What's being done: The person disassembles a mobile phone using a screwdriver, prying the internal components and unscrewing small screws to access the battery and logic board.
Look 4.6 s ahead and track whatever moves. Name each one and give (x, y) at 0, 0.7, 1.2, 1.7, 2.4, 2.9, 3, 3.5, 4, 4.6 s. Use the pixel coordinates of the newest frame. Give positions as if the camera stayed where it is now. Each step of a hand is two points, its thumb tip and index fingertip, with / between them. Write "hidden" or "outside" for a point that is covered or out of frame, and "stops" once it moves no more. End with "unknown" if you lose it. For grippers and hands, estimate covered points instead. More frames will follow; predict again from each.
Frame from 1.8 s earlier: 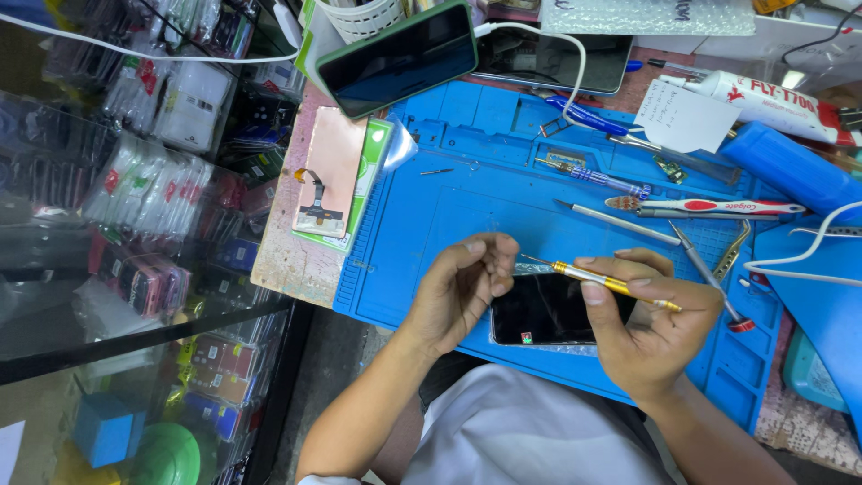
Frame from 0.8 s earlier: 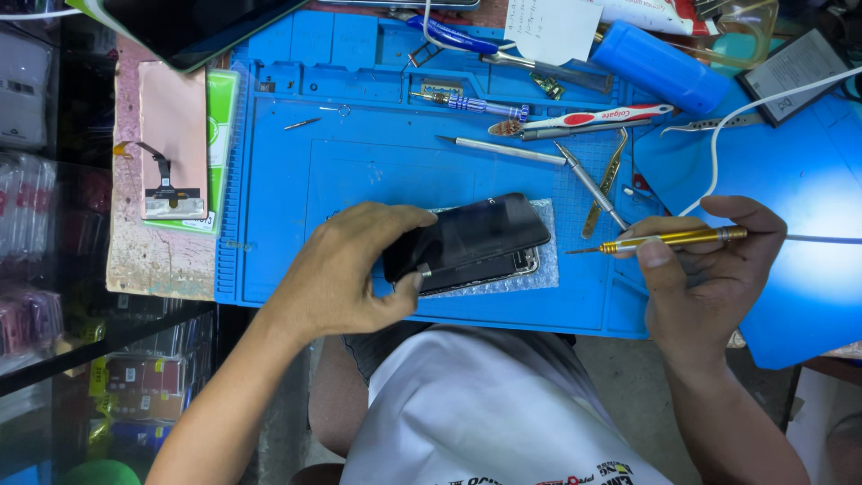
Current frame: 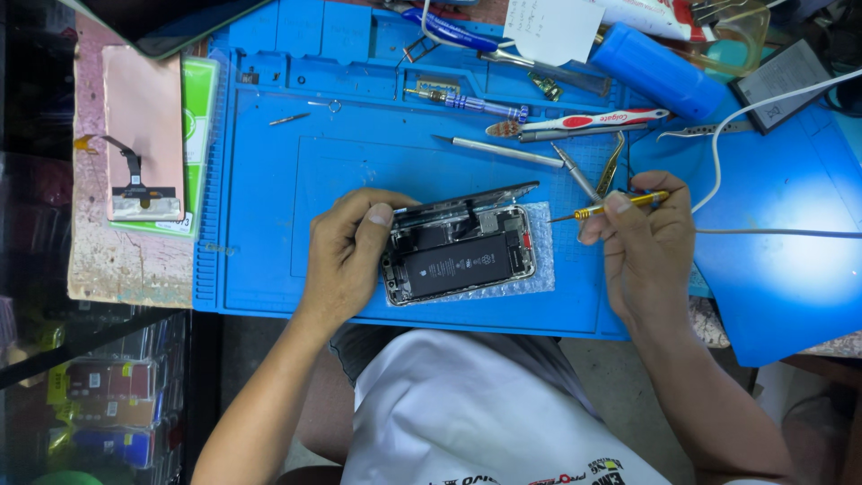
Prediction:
gold precision screwdriver: (613, 206) (554, 202) (537, 197) (535, 196) (533, 199) (509, 213) (499, 213) (477, 221) (476, 228) (496, 224)
black phone with loose screen: (458, 256) (444, 247) (437, 244) (438, 245) (437, 245) (435, 245) (435, 249) (441, 262) stops
left hand: (386, 205)/(410, 204) (383, 195)/(387, 194) (375, 192)/(379, 190) (375, 190)/(379, 189) (376, 191)/(380, 190) (379, 191)/(382, 189) (382, 193)/(383, 191) (393, 203)/(392, 210) stops
right hand: (620, 199)/(642, 183) (532, 203)/(582, 174) (519, 197)/(560, 168) (518, 195)/(556, 167) (513, 202)/(548, 176) (493, 212)/(523, 193) (486, 217)/(508, 194) (484, 223)/(498, 205) (488, 231)/(516, 212) (494, 242)/(490, 222)

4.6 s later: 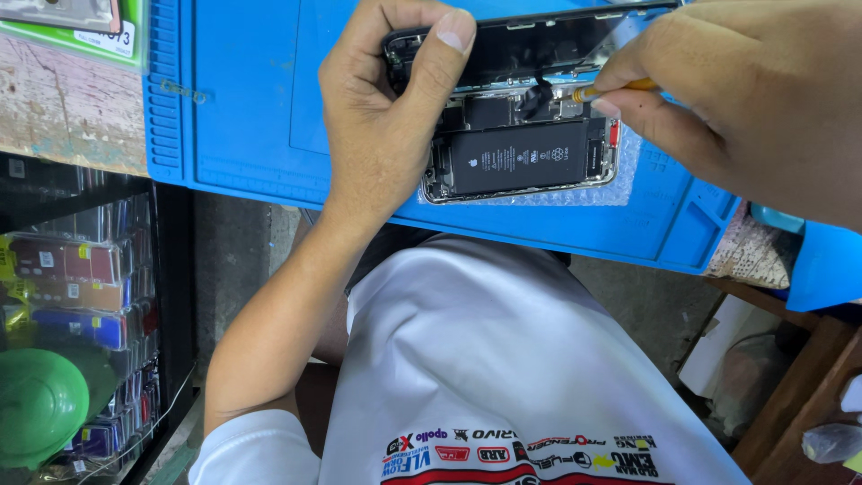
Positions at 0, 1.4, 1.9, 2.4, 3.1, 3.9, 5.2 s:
gold precision screwdriver: (613, 89) (660, 120) (651, 115) (643, 120) (639, 113) (640, 114) (683, 132)
black phone with loose screen: (519, 145) (527, 116) (526, 111) (523, 113) (519, 119) (518, 120) (548, 106)
left hand: (458, 30)/(452, 45) (445, 15)/(446, 17) stops
right hand: (601, 118)/(602, 85) (651, 129)/(688, 111) (645, 128)/(684, 110) (642, 122)/(661, 111) (639, 117)/(659, 108) (638, 118)/(661, 106) (707, 135)/(713, 139)

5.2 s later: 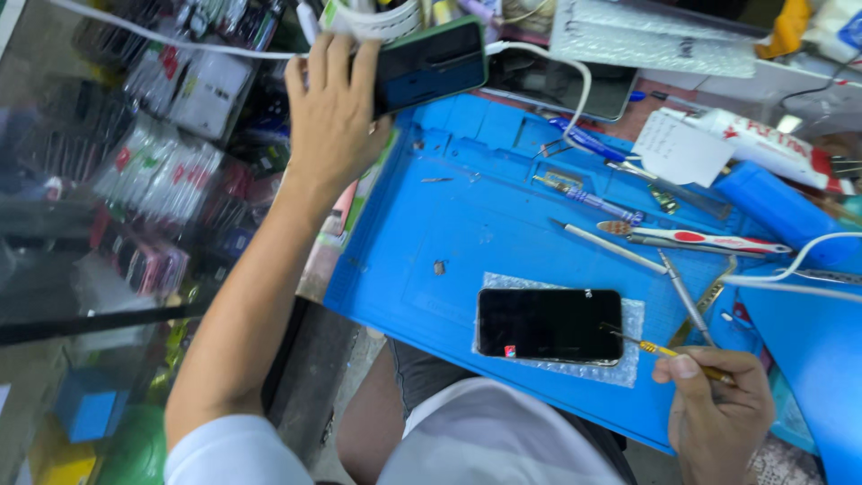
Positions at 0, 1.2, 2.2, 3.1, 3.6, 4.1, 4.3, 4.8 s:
gold precision screwdriver: (667, 353) (667, 351) (683, 366) stops
smartphone in green case: (415, 69) (417, 200) stops
white woven cup of tools: (374, 16) (404, 57) (544, 220) (557, 219) stops
left hand: (389, 117)/(371, 41) (401, 14)/outside (554, 273)/(485, 167) (482, 350)/(499, 287) (480, 284)/(494, 268) (505, 293)/(496, 269) (520, 296)/(509, 273) (521, 280)/(514, 269)
right hand: (685, 358)/(692, 361) (674, 353)/(683, 353) (692, 366)/(702, 371) (695, 366)/(705, 380) (694, 372)/(704, 384) stops

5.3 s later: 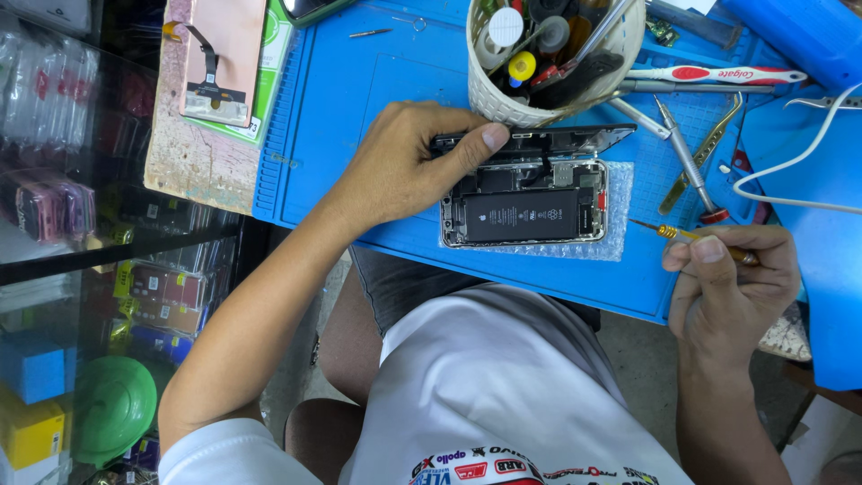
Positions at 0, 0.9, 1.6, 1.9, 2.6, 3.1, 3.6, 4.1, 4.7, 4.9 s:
gold precision screwdriver: (692, 238) (638, 251) (656, 238) (656, 239) (600, 254) (593, 270) (601, 278) (606, 283) stops
left hand: (503, 136)/(495, 134) (477, 157)/(476, 150) (462, 161)/(455, 154) (447, 174)/(426, 130) (498, 249)/(522, 247) (497, 247)/(515, 251) (495, 252)/(514, 255) (509, 261)/(521, 258) (500, 250)/(519, 253) (499, 249)/(518, 252)
right hand: (707, 239)/(716, 254) (649, 251)/(657, 253) (664, 239)/(678, 239) (660, 239)/(678, 241) (600, 260)/(621, 245) (590, 270)/(619, 261) (584, 279)/(626, 274) (593, 283)/(633, 279) (592, 285)/(635, 287) (590, 286)/(634, 286)

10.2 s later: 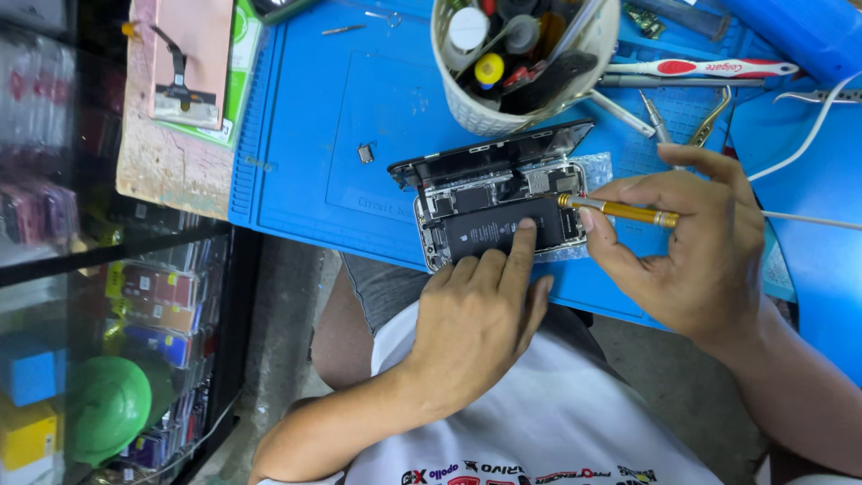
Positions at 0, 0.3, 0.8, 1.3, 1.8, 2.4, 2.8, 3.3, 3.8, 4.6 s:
gold precision screwdriver: (610, 207) (619, 200) (601, 196) (592, 192) (589, 187) (585, 190) (578, 190) (552, 181) (546, 178) (517, 178)
left hand: (545, 287)/(525, 224) (544, 274)/(506, 202) (537, 258)/(506, 196) (534, 257)/(506, 199) (534, 256)/(506, 197) (535, 256)/(506, 199) (534, 256)/(506, 197) (538, 256)/(502, 195) (517, 248)/(501, 193) (536, 257)/(501, 196)
right hand: (588, 214)/(638, 190) (592, 207)/(645, 182) (586, 203)/(637, 182) (574, 200)/(617, 170) (570, 191)/(612, 162) (566, 195)/(605, 166) (561, 195)/(595, 167) (540, 190)/(557, 181) (535, 199)/(550, 179) (523, 191)/(561, 179)

